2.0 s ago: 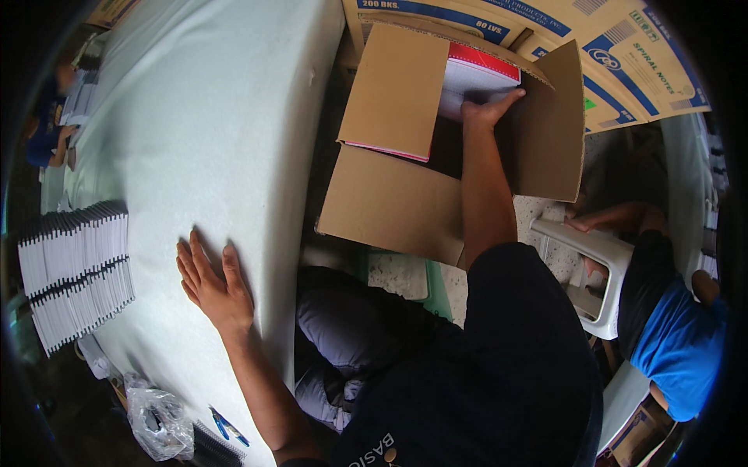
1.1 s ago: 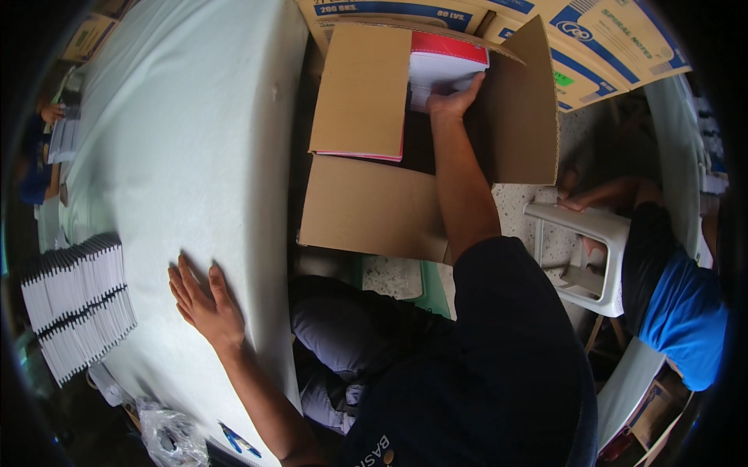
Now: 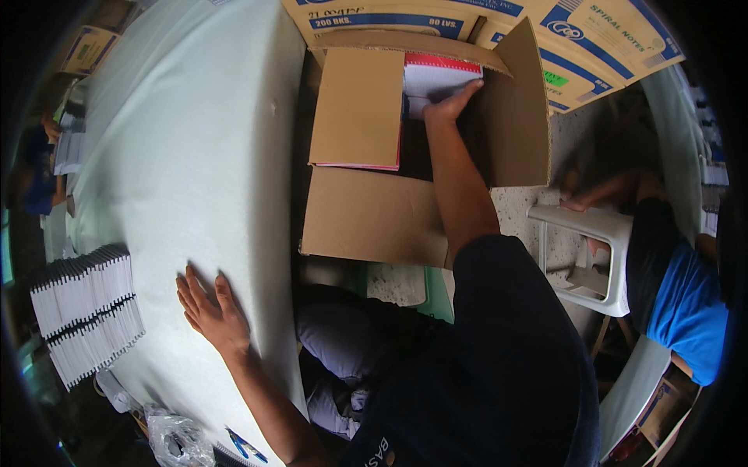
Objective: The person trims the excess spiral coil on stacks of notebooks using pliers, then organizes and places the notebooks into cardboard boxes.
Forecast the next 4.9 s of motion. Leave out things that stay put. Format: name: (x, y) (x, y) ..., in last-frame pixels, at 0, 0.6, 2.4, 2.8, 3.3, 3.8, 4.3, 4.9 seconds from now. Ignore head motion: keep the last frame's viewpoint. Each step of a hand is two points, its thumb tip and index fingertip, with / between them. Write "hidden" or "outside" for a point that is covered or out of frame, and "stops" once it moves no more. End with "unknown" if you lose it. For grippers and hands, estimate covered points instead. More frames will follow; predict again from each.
stack of red notebooks: (442, 79) (440, 74) (440, 75) (464, 61) (489, 66) (168, 292) (157, 366) (157, 370)
right hand: (484, 82)/(464, 69) (492, 93)/(462, 78) (453, 57)/(445, 55) (484, 67)/(471, 57) (548, 81)/(511, 42) (161, 242)/(162, 242) (146, 369)/(158, 360) (146, 368)/(161, 366)

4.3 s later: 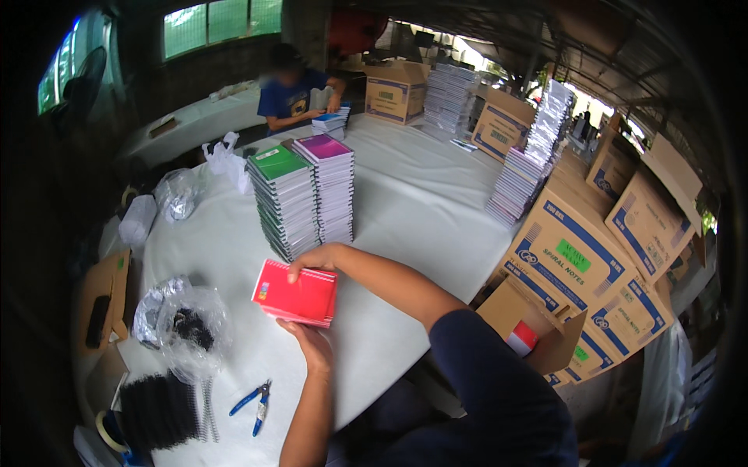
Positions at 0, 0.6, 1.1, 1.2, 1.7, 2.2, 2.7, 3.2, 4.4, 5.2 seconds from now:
stack of red notebooks: (296, 294) (276, 294) stops
left hand: (281, 324)/(282, 305) (325, 316)/(284, 318) (330, 312)/(286, 314) (323, 313)/(281, 314) (348, 324)/(308, 310) (356, 325)/(321, 305) (346, 326)/(312, 307) (349, 327)/(317, 306) (360, 326)/(327, 305) (341, 321)/(318, 300)
right hand: (289, 284)/(282, 293) (265, 280)/(262, 296) (293, 258)/(282, 228) (356, 320)/(314, 292) (356, 402)/(355, 393) (358, 437)/(355, 438) outside (487, 456)/outside outside (449, 404)/(455, 411)

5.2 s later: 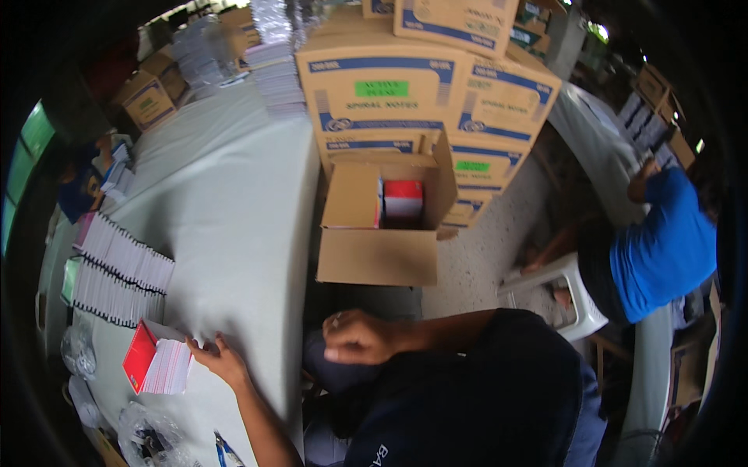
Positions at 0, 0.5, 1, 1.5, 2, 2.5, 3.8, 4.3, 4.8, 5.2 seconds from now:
stack of red notebooks: (403, 197) (403, 197) (399, 195) (399, 191) (400, 194) (411, 195) (228, 351) (176, 370) stops
left hand: (215, 336)/(186, 336) (283, 284)/(254, 262) (282, 243)/(262, 208) (283, 241)/(264, 207) (286, 240)/(266, 208) (295, 236)/(275, 203) (201, 406)/(198, 391) (175, 397)/(166, 393) (197, 404)/(166, 414) (292, 279)/(254, 261)
right hand: (329, 353)/(347, 352) (402, 203)/(397, 208) (412, 192)/(404, 188) (407, 180)/(404, 180) (407, 184)/(404, 184) (417, 189)/(414, 187) (225, 320)/(217, 326) (175, 357)/(176, 356) (257, 283)/(258, 268) (397, 189)/(385, 191)

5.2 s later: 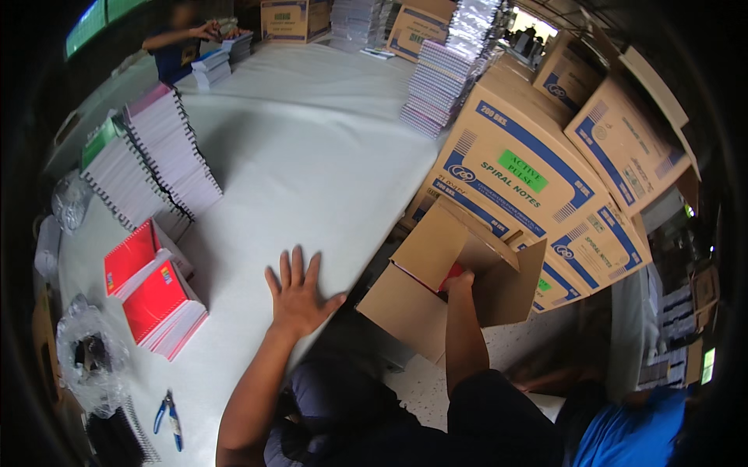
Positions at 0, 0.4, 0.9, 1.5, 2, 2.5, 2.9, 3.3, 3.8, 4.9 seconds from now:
smaller stack of red notebooks: (453, 276) (453, 276) (462, 270) (464, 274) (470, 277) (495, 267) (500, 259) (405, 251) (239, 370) (133, 305)
left hand: (340, 298)/(311, 254) (342, 245)/(309, 209) (334, 240)/(307, 203) (340, 245)/(309, 209) (342, 245)/(312, 210) (348, 238)/(320, 207) (344, 235)/(317, 209) (323, 222)/(309, 208) (191, 386)/(214, 363) (129, 316)/(103, 311)

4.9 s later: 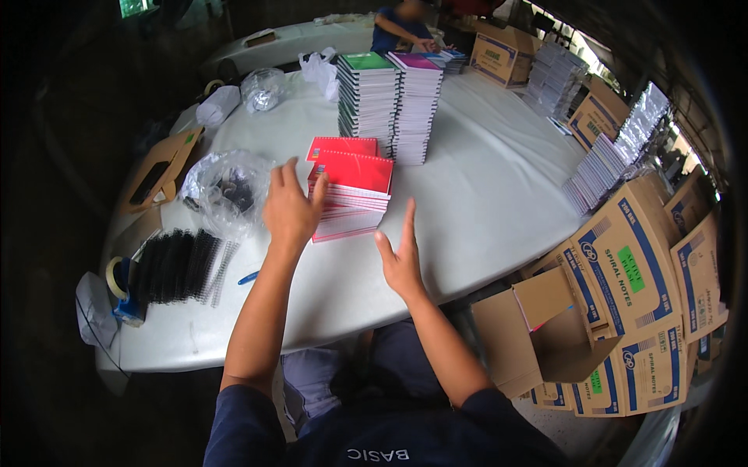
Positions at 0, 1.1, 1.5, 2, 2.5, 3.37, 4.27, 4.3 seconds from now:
red notebook: hidden (347, 269) (339, 278) (342, 277) (340, 281) (321, 322) (303, 319) (305, 317)
red notebook: hidden (345, 275) (337, 284) (340, 284) (338, 288) (319, 325) (300, 323) (301, 322)
black spiral coil: (222, 271) (222, 271) (222, 271) (241, 265) (279, 279) (267, 300) (268, 300) (277, 304)
left hand: (330, 180)/(299, 163) (320, 292)/(316, 251) (256, 276)/(253, 258) (257, 274)/(255, 267) (287, 273)/(284, 284) (329, 380)/(310, 331) (316, 358)/(287, 306) (313, 353)/(286, 302)
right hand: (378, 235)/(411, 201) (363, 276)/(360, 258) (347, 292)/(337, 277) (350, 288)/(341, 275) (349, 293)/(339, 281) (334, 328)/(316, 315) (312, 333)/(298, 319) (313, 333)/(300, 320)

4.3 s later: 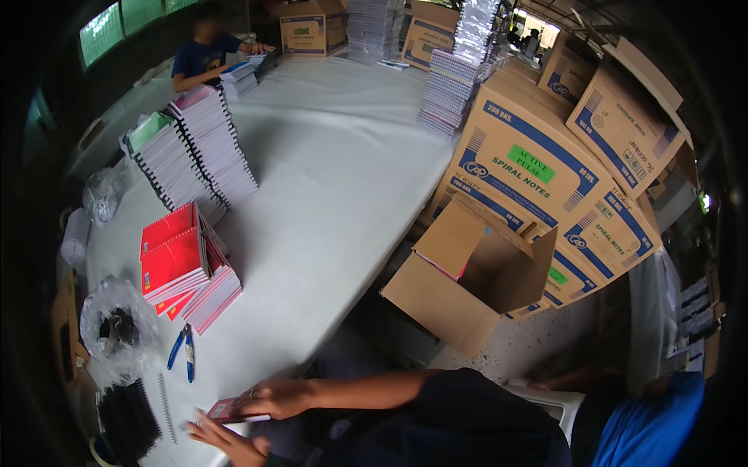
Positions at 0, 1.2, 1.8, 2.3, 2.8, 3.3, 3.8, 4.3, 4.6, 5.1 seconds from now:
red notebook: (237, 409) (253, 381) (247, 390) (243, 394) (232, 386) (237, 383) (254, 373) (270, 329) (264, 307) (264, 307)
red notebook: (237, 414) (252, 385) (246, 396) (244, 401) (232, 392) (238, 389) (254, 380) (275, 351) (267, 354) (260, 373)
black spiral coil: (201, 423) (185, 406) (207, 404) (224, 402) (214, 400) (216, 397) (233, 389) (262, 321) (273, 323) (273, 323)
left hand: (263, 437)/(210, 411) (226, 359)/(216, 376) (216, 394)/(161, 380) (310, 438)/(272, 407) (247, 395)/(233, 377) (246, 386)/(241, 376) (266, 383)/(249, 362) (263, 370)/(263, 347) (241, 385)/(214, 357) (242, 391)/(230, 374)
right hand: (253, 417)/(235, 414) (253, 390)/(246, 385) (255, 394)/(232, 389) (262, 401)/(233, 396) (244, 395)/(236, 389) (242, 395)/(237, 390) (259, 379)/(245, 375) (276, 315)/(258, 314) (279, 352)/(259, 341) (274, 376)/(254, 369)

